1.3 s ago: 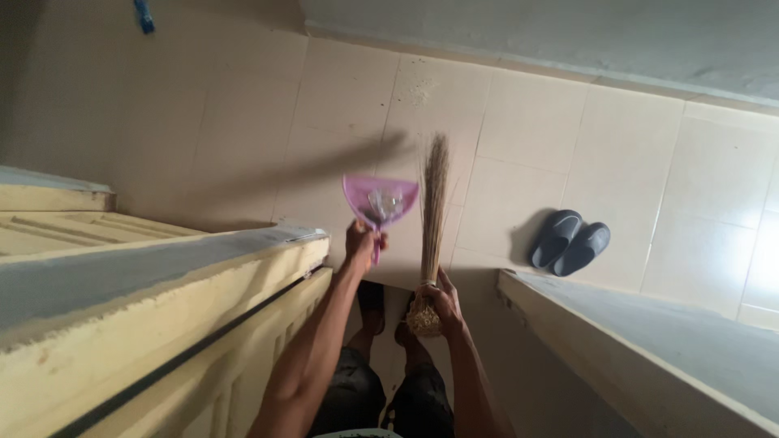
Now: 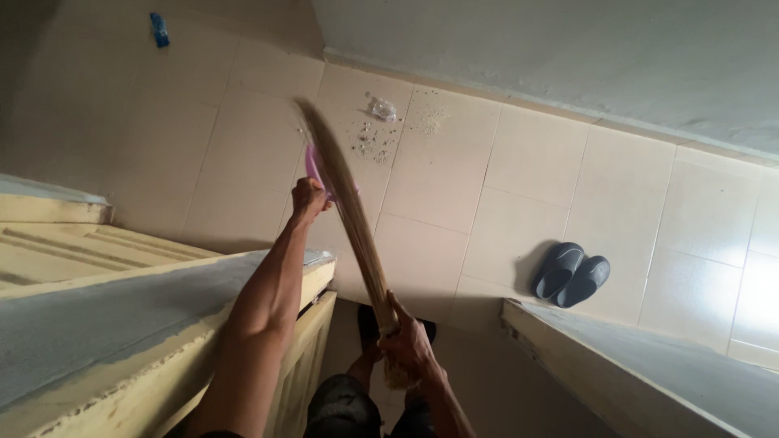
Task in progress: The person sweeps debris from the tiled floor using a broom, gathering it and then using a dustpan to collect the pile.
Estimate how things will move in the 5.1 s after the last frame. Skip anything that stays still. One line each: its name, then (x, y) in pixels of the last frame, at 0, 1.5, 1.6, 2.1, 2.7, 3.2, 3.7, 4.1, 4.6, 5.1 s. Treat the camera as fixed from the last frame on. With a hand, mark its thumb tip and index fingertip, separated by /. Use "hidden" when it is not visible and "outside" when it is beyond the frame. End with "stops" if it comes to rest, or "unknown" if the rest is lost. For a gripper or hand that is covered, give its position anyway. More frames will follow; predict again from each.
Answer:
straw hand broom: (362, 243) (446, 289) (461, 303) (397, 277) (390, 346) (386, 300) (417, 301) (381, 305) (416, 338) (409, 312)
pink plastic dustpan: (316, 168) (368, 207) (374, 218) (363, 241) (357, 224) (348, 214) (341, 213) (336, 215) (325, 215) (329, 215)
left hand: (319, 195)/(319, 192) (359, 237)/(358, 227) (362, 253)/(362, 243) (357, 276)/(355, 266) (351, 263)/(349, 254) (345, 254)/(342, 243) (339, 255)/(336, 245) (336, 259)/(332, 247) stops
right hand: (382, 343)/(393, 290) (433, 345)/(447, 320) (436, 359)/(452, 338) (386, 326)/(392, 306) (358, 405)/(366, 386) (397, 374)/(403, 346) (454, 360)/(454, 334) (423, 348)/(421, 323) (472, 415)/(465, 380) (450, 360)/(449, 328)

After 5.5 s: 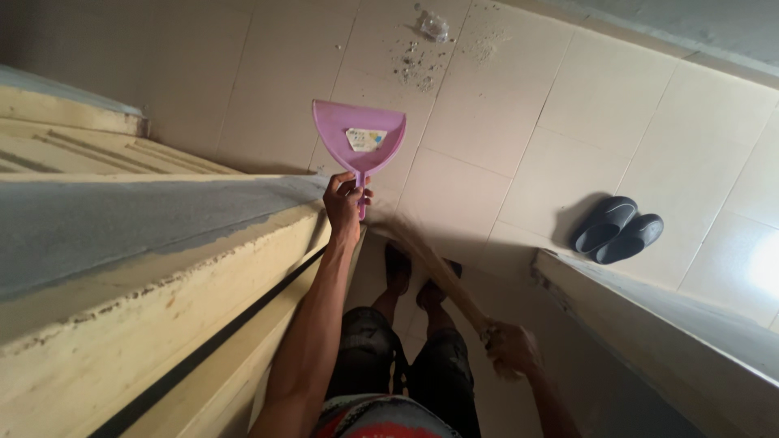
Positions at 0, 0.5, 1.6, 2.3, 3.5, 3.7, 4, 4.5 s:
straw hand broom: (443, 277) (434, 268) (449, 254) (434, 230) (475, 172) (480, 203) (451, 156) (472, 160)
pink plastic dustpan: (359, 139) (370, 140) (375, 154) (362, 152) (385, 148) (398, 153) (397, 156) (412, 167)
left hand: (361, 188)/(355, 176) (370, 188)/(365, 176) (374, 200)/(370, 188) (366, 195)/(360, 184) (388, 189)/(384, 179) (398, 192)/(394, 183) (398, 195)/(393, 185) (407, 202)/(405, 192)
right hand: (489, 351)/(489, 320) (480, 342)/(482, 310) (446, 310)/(434, 308) (417, 284)/(433, 267) (457, 245)/(465, 227) (453, 253)/(471, 240) (446, 221)/(454, 203) (462, 212)/(462, 201)

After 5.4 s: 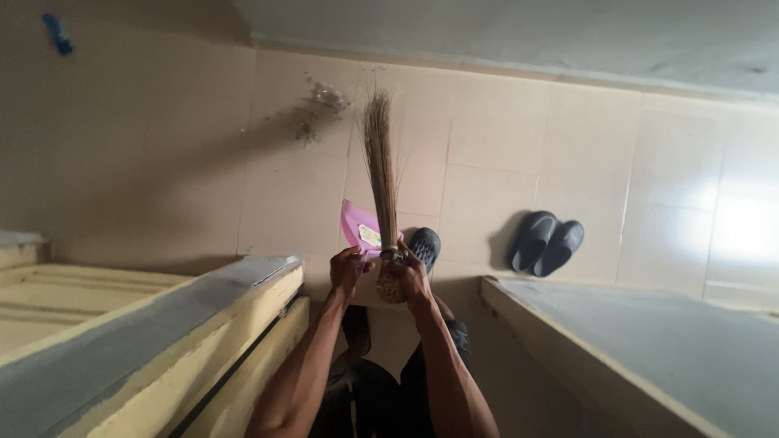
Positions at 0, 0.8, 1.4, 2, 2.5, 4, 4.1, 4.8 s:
straw hand broom: (385, 197) (437, 186) (455, 181) (461, 182) (452, 185) (413, 285) (416, 285) (402, 265)
pink plastic dustpan: (362, 231) (464, 251) (490, 255) (490, 267) (487, 274) stops
left hand: (361, 251)/(365, 249) (449, 255)/(454, 256) (478, 265)/(481, 266) (485, 276)/(489, 276) (478, 285)/(482, 283) (356, 289)/(367, 288) (354, 287)/(363, 286) (338, 264)/(350, 264)
right hand: (390, 264)/(398, 239) (429, 247)/(438, 224) (440, 234)/(448, 215) (444, 232)/(453, 214) (436, 236)/(445, 217) (380, 336)/(396, 324) (379, 342)/(398, 327) (371, 322)/(392, 298)

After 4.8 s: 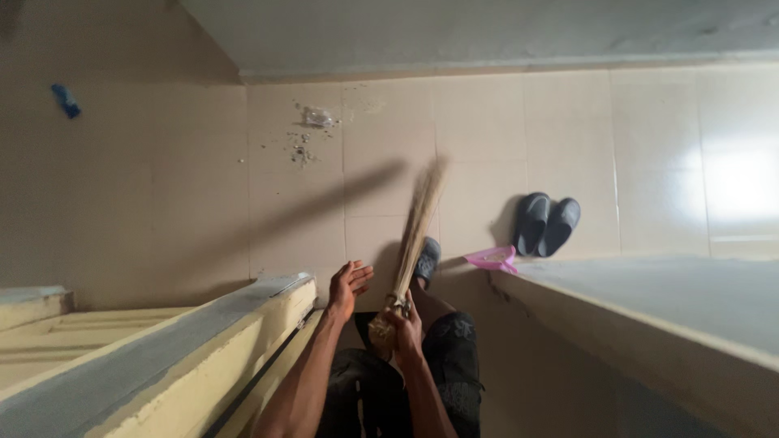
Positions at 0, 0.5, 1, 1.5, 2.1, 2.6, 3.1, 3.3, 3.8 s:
straw hand broom: (410, 253) (385, 192) (379, 158) (381, 174) (386, 170) (423, 173) (399, 161) (456, 163) (434, 151)
left hand: (350, 262)/(361, 262) (344, 222)/(357, 223) (353, 184)/(364, 186) (350, 189)/(361, 190) (336, 192)/(351, 193) (331, 186)/(348, 189) (342, 176)/(359, 182) (361, 173)/(379, 179) (385, 171)/(401, 177)
right hand: (389, 310)/(406, 287) (394, 254)/(397, 239) (390, 208)/(386, 198) (391, 225)/(390, 222) (399, 210)/(393, 219) (413, 231)/(420, 215) (404, 229)/(410, 211) (448, 220)/(454, 214) (446, 212)/(452, 199)

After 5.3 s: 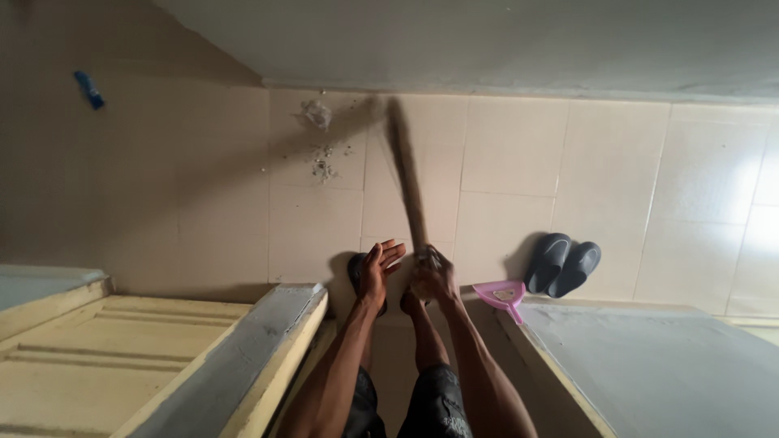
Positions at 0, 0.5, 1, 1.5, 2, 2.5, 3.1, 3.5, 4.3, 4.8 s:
straw hand broom: (411, 201) (379, 190) (406, 193) (353, 196) (318, 188) (353, 202) (334, 211) (313, 227) (292, 199) (301, 198)
left hand: (377, 243)/(393, 241) (344, 246)/(362, 243) (328, 245)/(348, 240) (301, 254)/(323, 246) (286, 255)/(309, 246) (278, 256)/(300, 246) (275, 261)/(299, 250) (274, 268)/(296, 256) (270, 264)/(289, 251) (263, 260)/(280, 246)
right hand: (417, 269)/(421, 250) (392, 244)/(394, 233) (416, 221)/(404, 241) (371, 254)/(366, 252) (336, 237)/(339, 226) (357, 246)/(353, 244) (347, 283)/(345, 270) (329, 276)/(328, 266) (312, 250)/(314, 236) (312, 241)/(312, 231)

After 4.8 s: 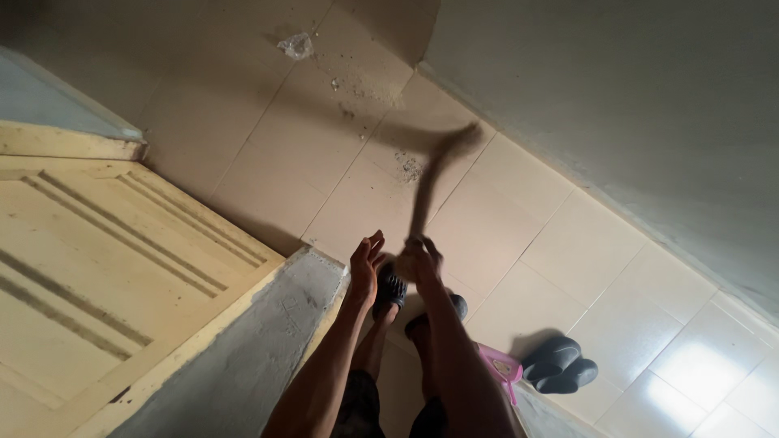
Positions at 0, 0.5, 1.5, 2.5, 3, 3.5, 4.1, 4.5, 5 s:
straw hand broom: (422, 201) (416, 185) (390, 275) (393, 191) (406, 182) (411, 182) (458, 177) (515, 265) (480, 156)
left hand: (364, 240)/(377, 232) (361, 243)/(376, 237) (355, 262)/(373, 257) (338, 253)/(357, 246) (348, 246)/(374, 236) (347, 241)/(376, 226) (445, 265)/(459, 239) (476, 279)/(484, 253) (485, 301)/(491, 269)
right hand: (410, 246)/(412, 235) (405, 243)/(415, 225) (403, 281)/(406, 269) (395, 255)/(399, 240) (407, 227)/(407, 218) (421, 231)/(419, 221) (538, 231)/(516, 201) (589, 271)/(572, 260) (545, 180)/(539, 170)

